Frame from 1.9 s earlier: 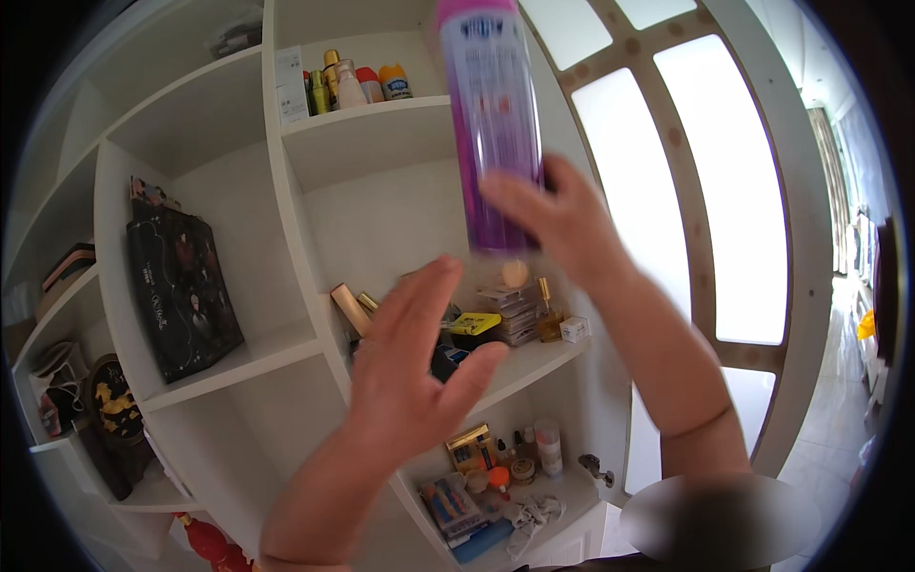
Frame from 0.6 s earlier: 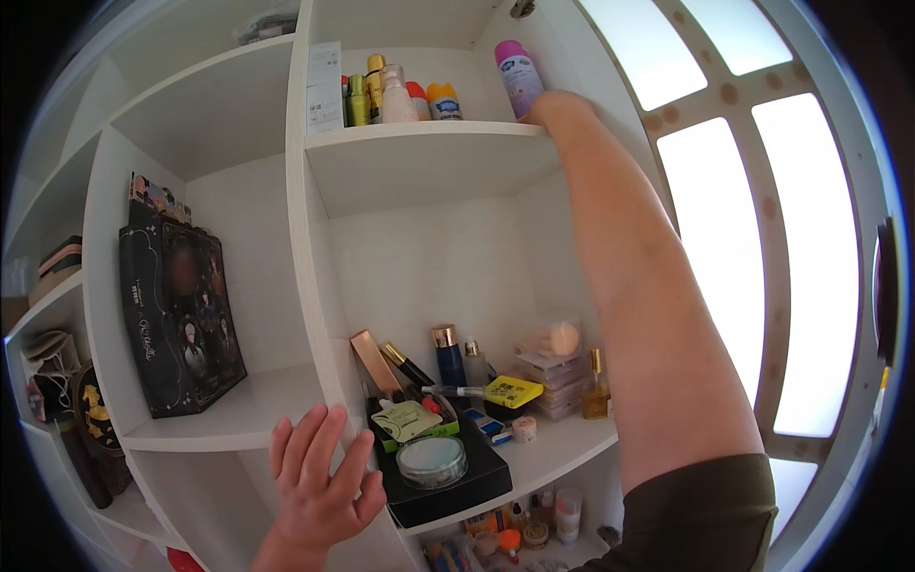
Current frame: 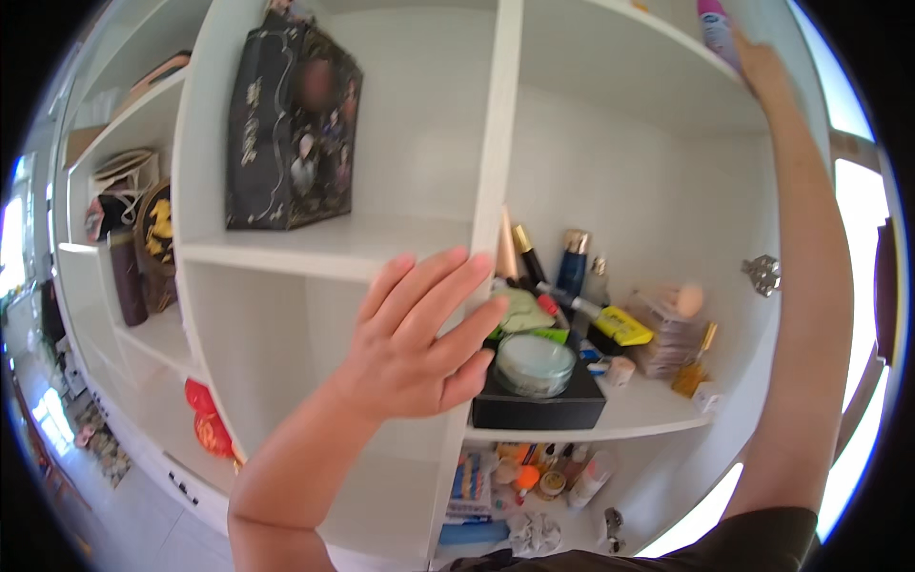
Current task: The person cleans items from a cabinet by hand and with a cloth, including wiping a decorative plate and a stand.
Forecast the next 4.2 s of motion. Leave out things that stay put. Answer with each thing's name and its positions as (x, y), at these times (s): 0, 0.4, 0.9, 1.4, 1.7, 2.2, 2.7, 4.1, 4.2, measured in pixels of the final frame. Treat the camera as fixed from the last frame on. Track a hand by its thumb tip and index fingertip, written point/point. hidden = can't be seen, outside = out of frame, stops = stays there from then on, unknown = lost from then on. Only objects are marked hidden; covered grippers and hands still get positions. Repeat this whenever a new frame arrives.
thin white stick: hidden hidden (324, 471) (328, 469) (344, 531) (473, 540) hidden hidden hidden
white cleaning cloth: (533, 533) (533, 533) (533, 533) (533, 533) (533, 533) (522, 528) (538, 530) (402, 478) (413, 463)
left hand: (468, 346)/(484, 301) (448, 350)/(461, 307) (323, 490)/(319, 476) (326, 488)/(322, 483) (344, 535)/(349, 529) (464, 556)/(468, 543) (494, 516)/(494, 509) outside outside

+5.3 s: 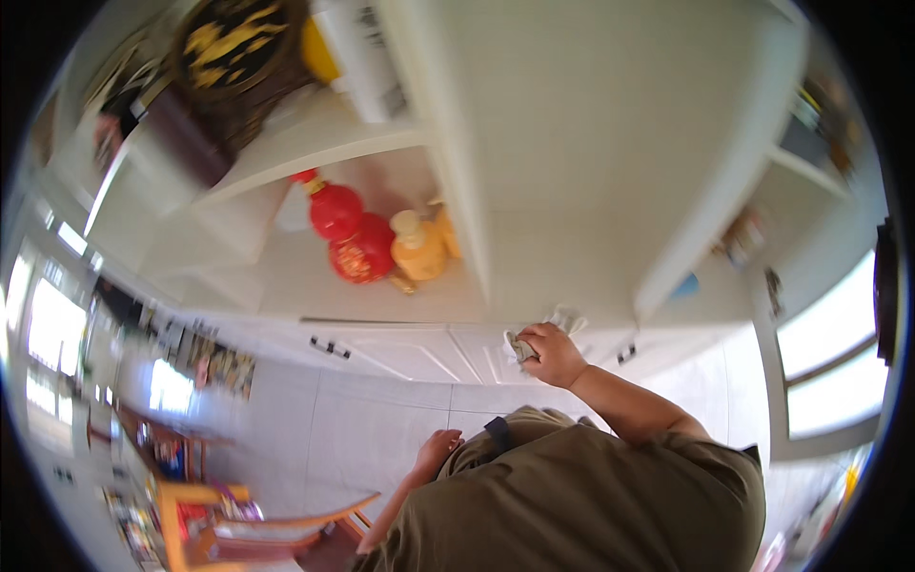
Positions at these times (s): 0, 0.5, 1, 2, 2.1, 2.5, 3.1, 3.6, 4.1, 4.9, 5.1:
white cleaning cloth: (540, 335) (694, 503) (757, 485) (730, 496) (711, 498) (613, 441) (439, 419) (434, 372) (407, 350) (406, 346) (363, 290)
white cabinet door with frosted panes: (832, 357) (832, 357) (859, 350) (851, 355) (851, 360) (843, 318) hidden hidden hidden hidden hidden
dark maroon thermos: (183, 136) (183, 136) (183, 136) (183, 136) (183, 136) (183, 136) (183, 136) (183, 136) (183, 136) (174, 120) (167, 188)
left hand: (459, 440)/(460, 437) (433, 477)/(432, 476) (490, 449)/(485, 446) (512, 492)/(507, 488) (507, 492)/(500, 488) (467, 483)/(468, 480) (367, 448)/(370, 444) (279, 361)/(284, 351) (209, 243)/(172, 205) (201, 131)/(170, 119) (199, 231)/(166, 187)
right hand: (529, 357)/(523, 344) (704, 492)/(716, 489) (767, 477)/(787, 458) (738, 494)/(757, 466) (718, 498)/(740, 465) (618, 445)/(630, 405) (460, 394)/(452, 390) (457, 354)/(445, 347) (434, 336)/(424, 329) (440, 335)/(428, 324) (408, 297)/(402, 260)

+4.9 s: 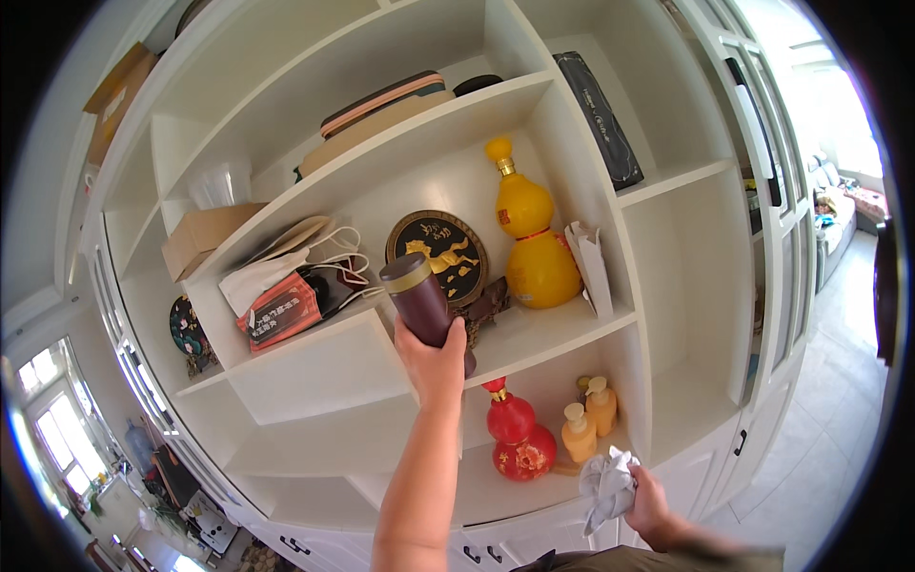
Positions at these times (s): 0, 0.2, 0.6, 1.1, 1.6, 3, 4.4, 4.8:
white cleaning cloth: (608, 486) (616, 413) (554, 416) (590, 418) (554, 483) (774, 453) (668, 478) (660, 490)
dark maroon thermos: (425, 310) (460, 355) (525, 457) (524, 473) (533, 510) (644, 124) (656, 172) (656, 172)
left hand: (458, 324)/(407, 310) (491, 392)/(445, 357) (536, 470)/(505, 429) (532, 499)/(496, 451) (542, 528)/(528, 484) (668, 121)/(643, 126) (418, 309)/(404, 322) (407, 278)/(402, 287)
right hand: (631, 464)/(618, 464) (648, 399)/(635, 385) (562, 432)/(564, 385) (604, 383)/(598, 382) (559, 490)/(573, 453) (780, 442)/(778, 444) (670, 473)/(672, 464) (662, 485)/(665, 476)

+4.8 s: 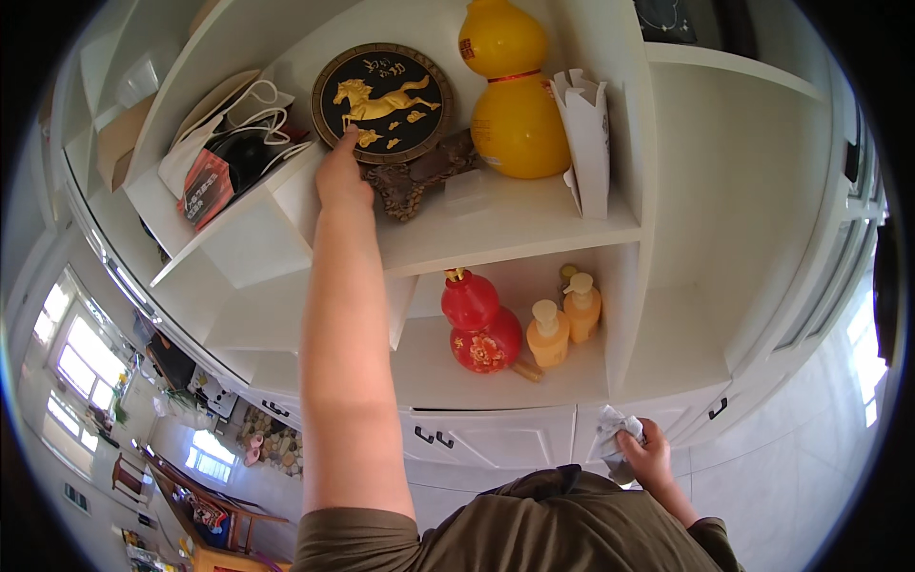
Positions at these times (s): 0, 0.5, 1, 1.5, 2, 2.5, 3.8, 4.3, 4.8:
white cleaning cloth: (618, 439) (620, 441) (625, 434) (620, 317) (486, 360) (530, 394) (481, 435) (446, 356) (447, 444)
black plate with golden horse: (382, 103) (372, 100) (301, 85) (427, 377) (429, 438) (415, 353) (379, 362) (402, 398) (392, 394)
left hand: (349, 125)/(350, 135) (337, 107)/(333, 114) (249, 123)/(240, 123) (406, 425)/(364, 403) (411, 468)/(379, 444) (333, 425)/(328, 370) (320, 417)/(327, 373) (356, 452)/(358, 390) (330, 447)/(347, 385)
right hand: (621, 436)/(629, 425) (627, 439)/(634, 428) (633, 429)/(638, 417) (648, 384)/(656, 275) (500, 341)/(492, 308) (534, 334)/(498, 321) (466, 440)/(465, 415) (432, 397)/(430, 348) (443, 489)/(423, 452)

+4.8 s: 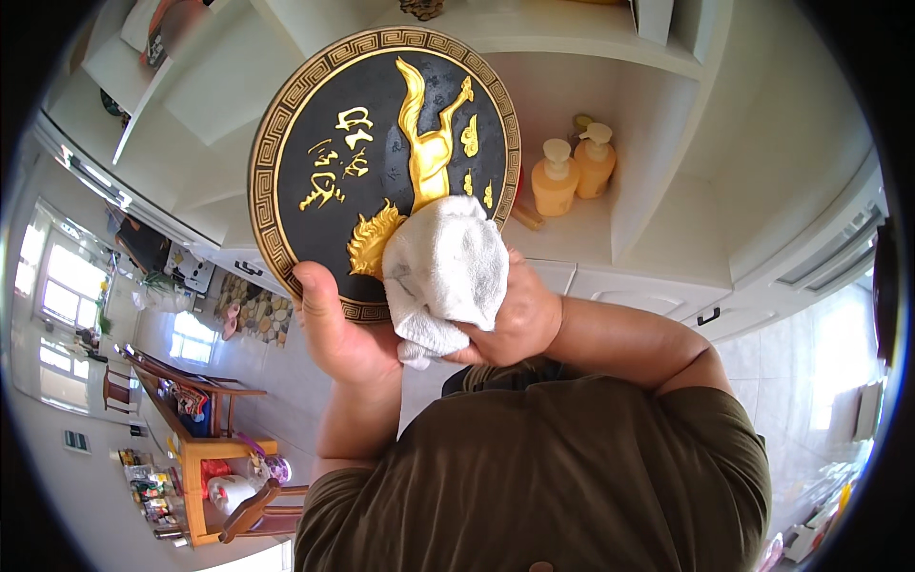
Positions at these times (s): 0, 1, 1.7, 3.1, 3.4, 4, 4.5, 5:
white cleaning cloth: (445, 275) (382, 256) (408, 285) (677, 312) (724, 259) (615, 275) (590, 262) (602, 282)
black plate with golden horse: (385, 174) (409, 160) (418, 173) (486, 230) (513, 227) (398, 298) (395, 299) (403, 290)
left hand: (290, 271)/(321, 191) (283, 261)/(342, 199) (273, 258)/(361, 196) (337, 293)/(377, 236) (364, 300)/(398, 235) (341, 344)/(351, 320) (352, 339)/(360, 324) (350, 311)/(369, 290)
right hand: (435, 338)/(414, 283) (409, 329)/(371, 296) (423, 344)/(393, 314) (711, 288)/(693, 286) (782, 245)/(760, 227) (651, 228)/(627, 234) (614, 218)/(597, 230) (644, 239)/(622, 243)

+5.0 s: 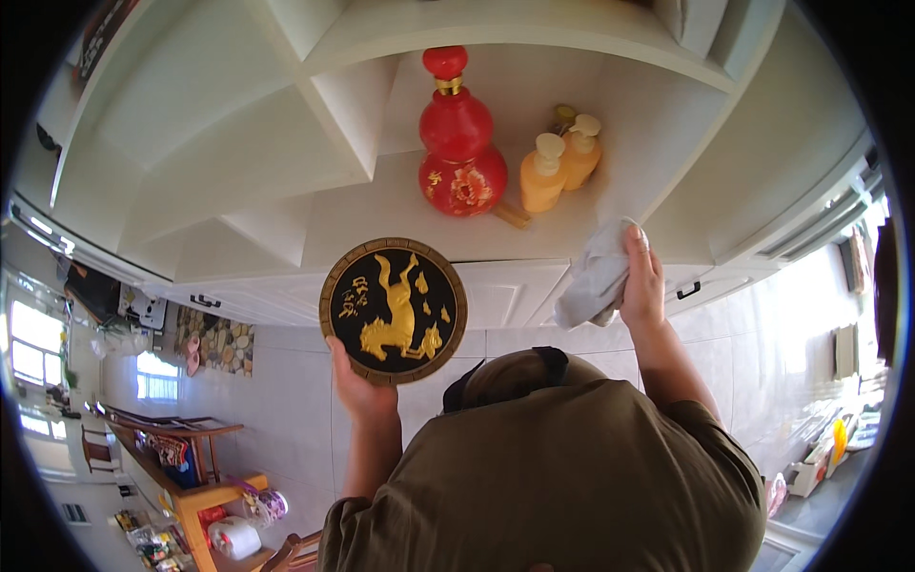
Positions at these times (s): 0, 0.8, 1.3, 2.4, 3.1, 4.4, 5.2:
white cleaning cloth: (595, 275) (607, 297) (624, 303) (640, 224) (645, 236) (733, 280) (738, 318)
black plate with golden horse: (392, 310) (356, 217) (337, 214) (344, 213) stops
left hand: (334, 340)/(349, 314) (308, 239)/(324, 226) (311, 231)/(311, 242) (442, 164)/(378, 147) (452, 174)/(398, 160) unknown
right hand: (634, 229)/(609, 234) (635, 260)/(617, 265) (652, 266)/(633, 273) (673, 185)/(657, 193) (678, 202)/(661, 207) (771, 268)/(750, 254) (765, 309)/(750, 301)

